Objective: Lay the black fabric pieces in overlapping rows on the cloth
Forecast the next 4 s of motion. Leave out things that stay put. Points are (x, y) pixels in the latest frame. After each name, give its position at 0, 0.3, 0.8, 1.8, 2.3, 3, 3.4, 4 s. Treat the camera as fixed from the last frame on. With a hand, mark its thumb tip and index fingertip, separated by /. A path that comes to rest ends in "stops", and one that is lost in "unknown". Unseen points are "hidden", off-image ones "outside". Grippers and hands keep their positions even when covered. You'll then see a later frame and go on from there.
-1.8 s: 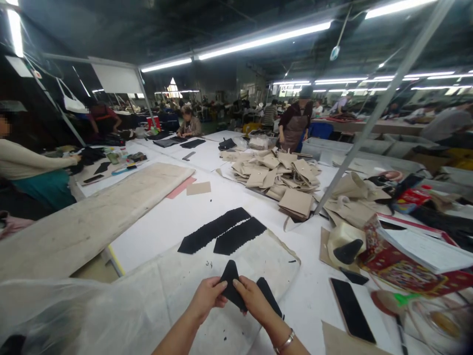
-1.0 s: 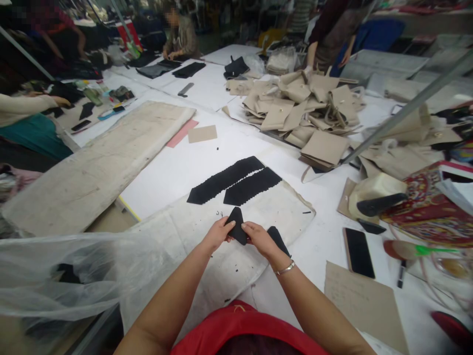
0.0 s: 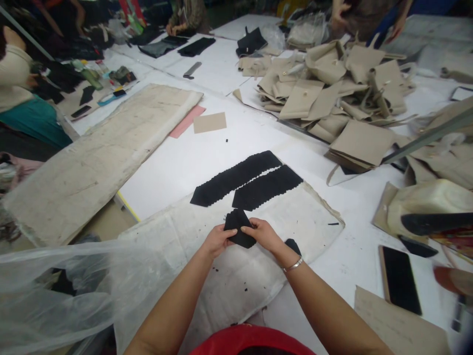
stack of black fabric pieces: (238, 228) (235, 222) (235, 212) (234, 209) (237, 203) stops
left hand: (238, 231)/(239, 228) (237, 223)/(235, 222) (235, 214)/(235, 212) (231, 211)/(231, 206) (233, 204)/(232, 201) (232, 205)/(231, 203) stops
right hand: (242, 228)/(245, 231) (242, 224)/(243, 225) (240, 210)/(246, 211) (240, 206)/(245, 208) (245, 200)/(248, 202) stops

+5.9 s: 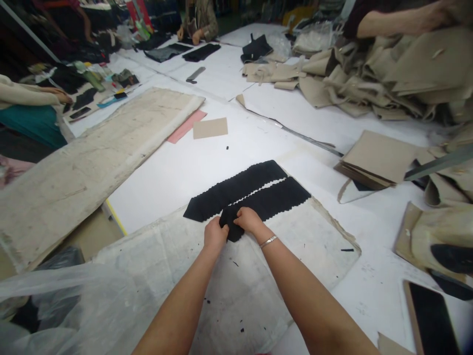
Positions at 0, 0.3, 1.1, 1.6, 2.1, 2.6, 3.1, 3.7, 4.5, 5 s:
stack of black fabric pieces: (231, 223) (231, 223) (230, 225) (230, 224) (229, 225) (230, 225) (228, 226) (227, 226) (227, 227) (223, 232)
left hand: (225, 226)/(224, 224) (224, 226)/(223, 224) (223, 226)/(222, 224) (223, 225)/(223, 222) (222, 226)/(220, 221) (222, 226)/(221, 222) (221, 227)/(220, 223) (220, 226)/(217, 221) (219, 228)/(218, 225) (219, 234)/(219, 225)
right hand: (237, 222)/(238, 219) (237, 222)/(238, 222) (241, 219)/(241, 219) (243, 219)/(241, 221) (242, 219)/(242, 220) (239, 219)/(241, 218) (237, 219)/(239, 221) (238, 220)/(238, 221) (237, 220)/(237, 221) (226, 228)/(226, 226)

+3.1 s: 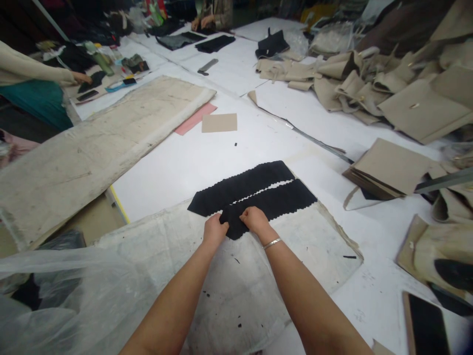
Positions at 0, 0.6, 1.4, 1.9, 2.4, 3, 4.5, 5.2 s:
stack of black fabric pieces: (233, 223) (232, 223) (231, 224) (228, 229) (224, 233) (227, 228) (230, 223) (229, 223)
left hand: (225, 223)/(224, 219) (224, 222)/(222, 217) (224, 224)/(222, 221) (225, 230)/(225, 221) (223, 234)/(223, 224) (223, 229)/(223, 221) (222, 224)/(222, 220) (222, 224)/(221, 220)
right hand: (242, 217)/(243, 219) (243, 218)/(243, 219) (242, 218)/(241, 219) (231, 225)/(231, 222) (233, 230)/(237, 227) (231, 225)/(237, 222) (243, 221)/(244, 222) (238, 219)/(240, 220)

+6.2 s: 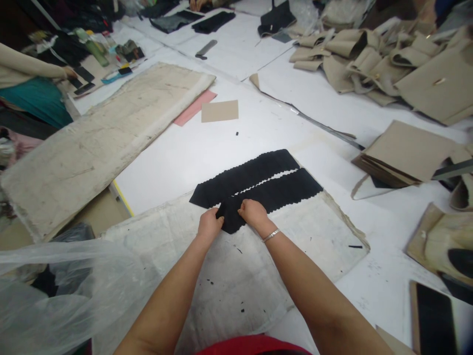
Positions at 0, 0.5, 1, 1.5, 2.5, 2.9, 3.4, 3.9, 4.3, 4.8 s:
left hand: (222, 218)/(222, 214) (221, 218)/(219, 216) (221, 218)/(219, 216) (220, 218)/(218, 215) (221, 218)/(217, 218) (221, 218)/(217, 218) (220, 218)/(217, 220) stops
right hand: (242, 210)/(242, 210) (235, 218)/(238, 217) (235, 218)/(236, 218) (232, 218)/(234, 218) (235, 217)/(236, 220) (233, 220)/(235, 221) (241, 218)/(240, 220) stops

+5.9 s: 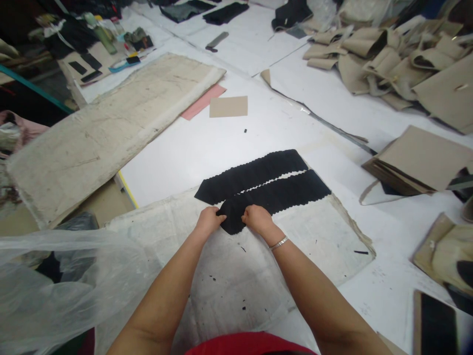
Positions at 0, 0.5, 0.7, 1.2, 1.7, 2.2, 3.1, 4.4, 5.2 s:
right hand: (246, 217)/(247, 218) (240, 215)/(242, 218) (240, 215)/(241, 218) (238, 217)/(241, 217) (241, 216)/(241, 219) (239, 217)/(240, 218) (237, 217)/(243, 218) stops

